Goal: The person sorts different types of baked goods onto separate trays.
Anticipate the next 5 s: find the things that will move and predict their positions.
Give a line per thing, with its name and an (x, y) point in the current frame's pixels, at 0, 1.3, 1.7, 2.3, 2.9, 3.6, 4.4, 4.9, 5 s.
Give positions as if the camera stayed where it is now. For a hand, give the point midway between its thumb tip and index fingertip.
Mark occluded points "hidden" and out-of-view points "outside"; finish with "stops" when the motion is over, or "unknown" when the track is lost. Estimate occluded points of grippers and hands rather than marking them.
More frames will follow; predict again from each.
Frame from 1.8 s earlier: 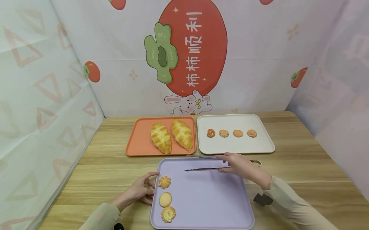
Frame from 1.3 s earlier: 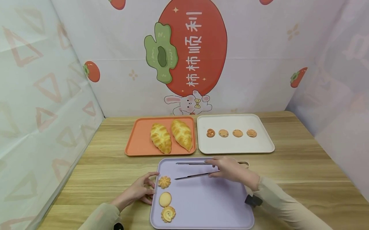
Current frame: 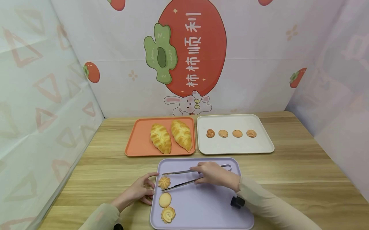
metal tongs: (196, 175) (197, 175) (200, 173) (208, 166) (221, 156) (234, 151) (246, 151) stops
flower-shaped ridged cookie: (164, 183) (164, 182) (168, 179) (175, 168) (188, 154) (201, 145) (215, 143) stops
right hand: (193, 179) (193, 179) (197, 176) (204, 168) (217, 159) (231, 152) (243, 152) stops

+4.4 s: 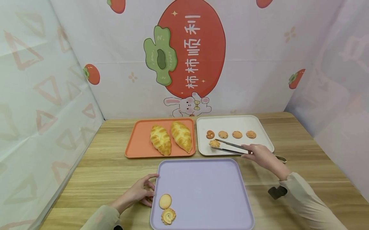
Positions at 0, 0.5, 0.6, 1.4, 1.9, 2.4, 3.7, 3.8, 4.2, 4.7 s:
metal tongs: (246, 151) (248, 152) (248, 152) (248, 152) (249, 153) (247, 152) (227, 162) (225, 164) (218, 171) (209, 179)
right hand: (243, 153) (244, 154) (244, 154) (244, 154) (245, 154) (243, 154) (225, 165) (223, 167) (215, 173) (206, 182)

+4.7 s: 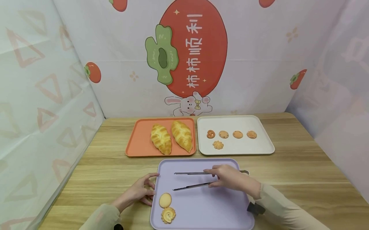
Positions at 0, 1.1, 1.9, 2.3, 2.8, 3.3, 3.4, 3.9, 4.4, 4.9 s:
metal tongs: (210, 178) (199, 188) (199, 188) (199, 189) (199, 188) (202, 185) (203, 184) (212, 176) (223, 169) (234, 164)
plain round pale cookie: (165, 200) (165, 200) (166, 195) (166, 195) (166, 195) (169, 192) (170, 190) (178, 179) (188, 167) (200, 157)
right hand: (207, 181) (195, 192) (195, 192) (195, 193) (196, 191) (199, 188) (200, 187) (208, 179) (219, 170) (231, 165)

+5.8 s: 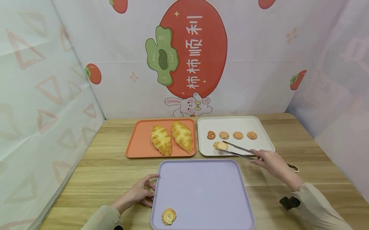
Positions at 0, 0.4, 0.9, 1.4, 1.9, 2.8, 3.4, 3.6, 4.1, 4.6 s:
metal tongs: (255, 156) (262, 154) (264, 154) (265, 154) (265, 155) (262, 155) (254, 159) (251, 160) (244, 162) (236, 167)
plain round pale cookie: (223, 146) (230, 145) (233, 145) stops
right hand: (252, 159) (258, 157) (262, 158) (263, 158) (262, 157) (259, 156) (250, 159) (248, 160) (240, 165) (232, 169)

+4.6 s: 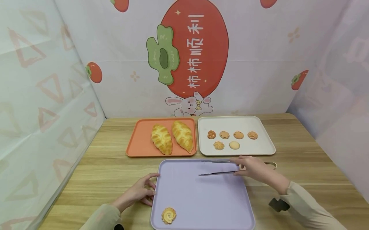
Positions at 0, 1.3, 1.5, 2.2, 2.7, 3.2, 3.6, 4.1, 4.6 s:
metal tongs: (236, 167) (213, 180) (208, 183) (202, 188) (199, 190) (199, 191) (202, 186) (208, 178) (217, 171)
scalloped swirl cookie: (169, 215) (169, 215) (169, 215) (168, 217) (167, 219) (166, 217) (168, 208) (172, 194) (180, 180)
right hand: (233, 169) (211, 183) (207, 186) (202, 190) (199, 194) (199, 194) (201, 189) (207, 181) (216, 173)

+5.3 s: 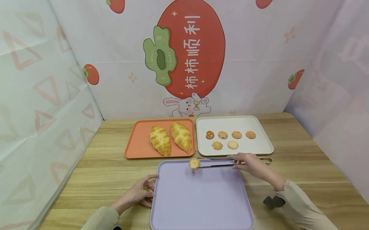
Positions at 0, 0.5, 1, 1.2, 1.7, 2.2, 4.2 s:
metal tongs: (232, 162) (248, 157) (264, 154) (269, 153) (280, 153) (286, 154) (287, 165)
scalloped swirl cookie: (194, 164) (209, 154) (225, 147) (229, 145) (240, 143) (245, 143) (246, 144)
right hand: (232, 164) (247, 160) (263, 156) (268, 156) (278, 154) (283, 155) (284, 166)

